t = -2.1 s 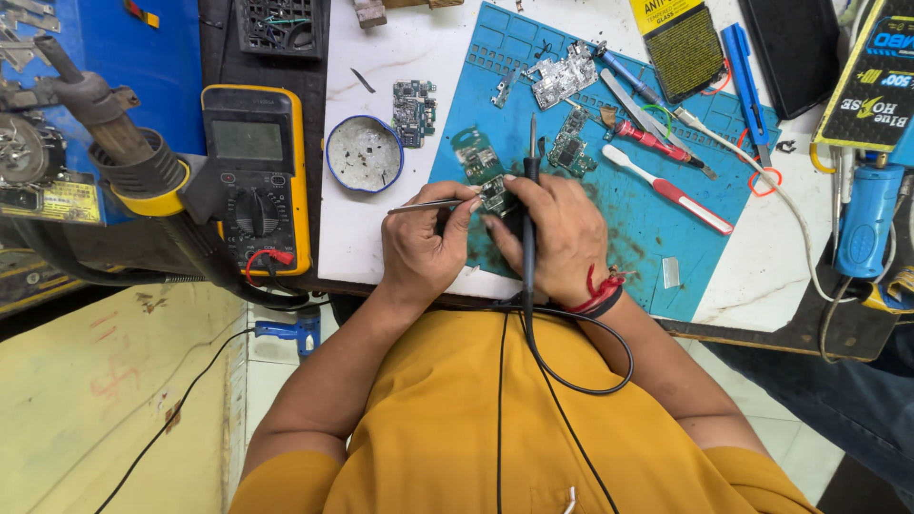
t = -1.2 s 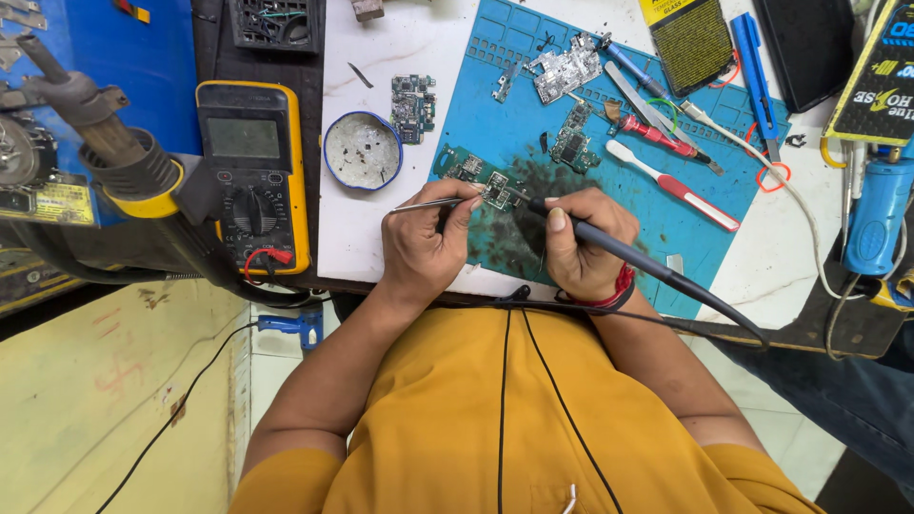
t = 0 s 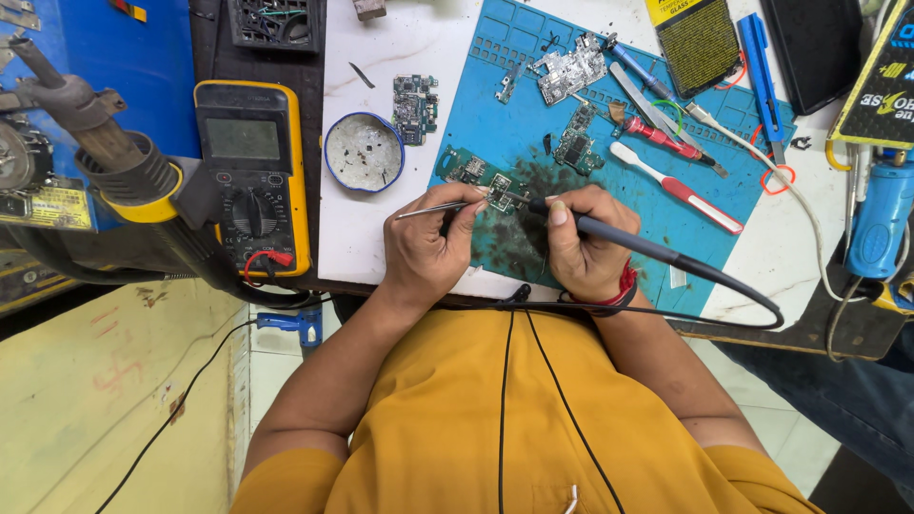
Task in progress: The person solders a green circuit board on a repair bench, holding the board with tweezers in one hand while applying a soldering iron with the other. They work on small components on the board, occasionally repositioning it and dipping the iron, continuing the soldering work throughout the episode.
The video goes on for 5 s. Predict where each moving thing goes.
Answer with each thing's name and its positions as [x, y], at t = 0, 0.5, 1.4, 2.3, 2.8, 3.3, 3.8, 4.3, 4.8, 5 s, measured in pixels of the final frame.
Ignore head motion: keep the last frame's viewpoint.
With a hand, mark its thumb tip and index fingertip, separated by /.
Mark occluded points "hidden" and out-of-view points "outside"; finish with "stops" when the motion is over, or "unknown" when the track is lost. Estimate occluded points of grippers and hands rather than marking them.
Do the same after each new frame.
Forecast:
dark grey soldering iron: [607, 233] [608, 227] [607, 232] [584, 253] [582, 254] [577, 255] stops
right hand: [556, 201]/[557, 205] [559, 198]/[560, 202] [559, 201]/[570, 194] [542, 221]/[555, 218] stops

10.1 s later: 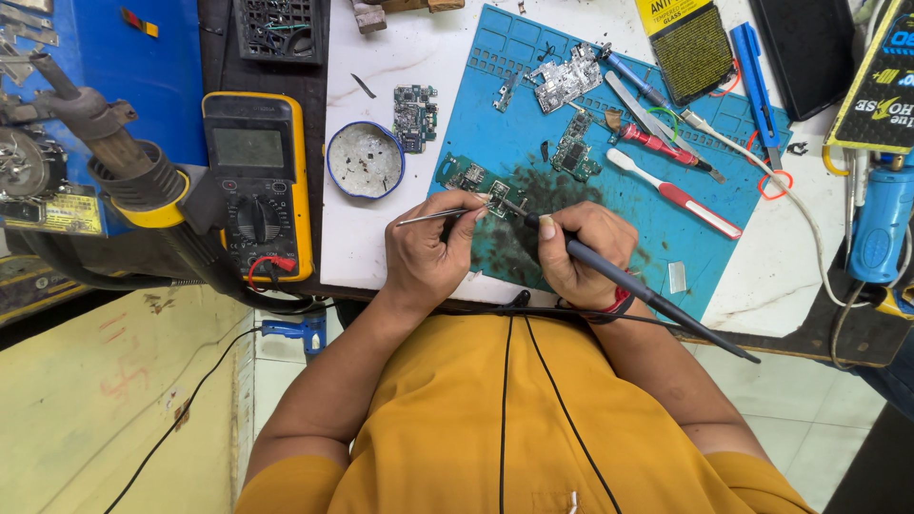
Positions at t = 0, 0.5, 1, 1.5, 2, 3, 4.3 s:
metal tweezers: [436, 216] [434, 216] [436, 214] [435, 208] [423, 185] [444, 202] [448, 197]
dark grey soldering iron: [588, 257] [586, 257] [587, 256] [586, 248] [534, 222] outside [571, 257]
left hand: [480, 207]/[476, 199] [479, 207]/[475, 198] [482, 205]/[476, 199] [478, 201]/[473, 194] [472, 186]/[467, 179] [489, 204]/[480, 195] [486, 190]/[480, 188]
right hand: [545, 217]/[557, 230] [543, 219]/[552, 232] [545, 215]/[554, 228] [544, 210]/[549, 219] [503, 212]/[513, 177] outside [535, 222]/[547, 218]

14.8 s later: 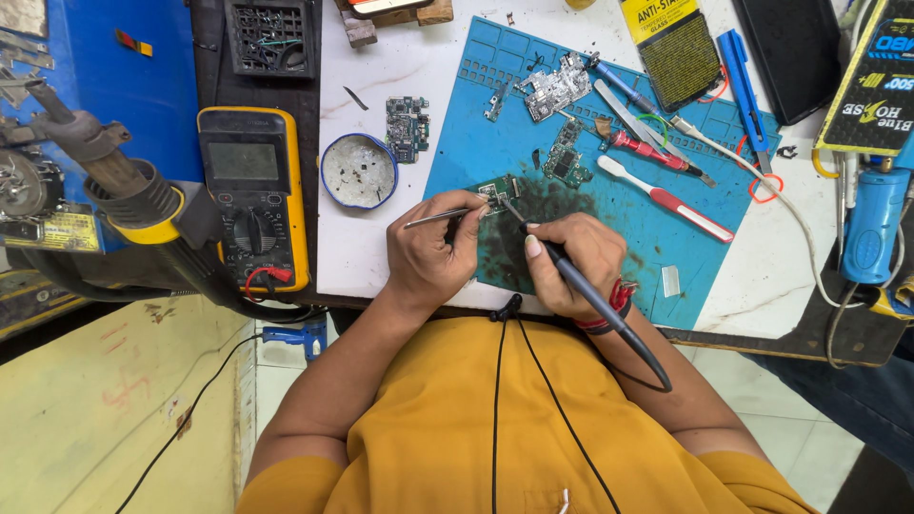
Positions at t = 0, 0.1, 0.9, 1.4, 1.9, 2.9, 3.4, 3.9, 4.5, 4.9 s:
metal tweezers: [444, 216] [444, 216] [443, 216] [441, 216] [443, 218] [442, 218] [442, 215] [419, 198] [410, 192] [432, 206]
dark grey soldering iron: [564, 267] [566, 266] [562, 265] [564, 266] [564, 266] [567, 268] [573, 262] [536, 252] [570, 229] [587, 253]
left hand: [480, 207]/[475, 204] [479, 205]/[474, 205] [479, 206]/[474, 206] [478, 207]/[473, 206] [479, 208]/[473, 207] [479, 208]/[474, 207] [479, 207]/[473, 203] [465, 191]/[456, 182] [462, 189]/[455, 178] [475, 198]/[471, 190]
right hand: [534, 236]/[539, 231] [534, 236]/[540, 230] [532, 236]/[537, 230] [534, 236]/[538, 230] [534, 236]/[540, 232] [536, 238]/[541, 234] [541, 231]/[545, 227] [511, 218]/[509, 194] [535, 202]/[544, 174] [542, 215]/[552, 216]

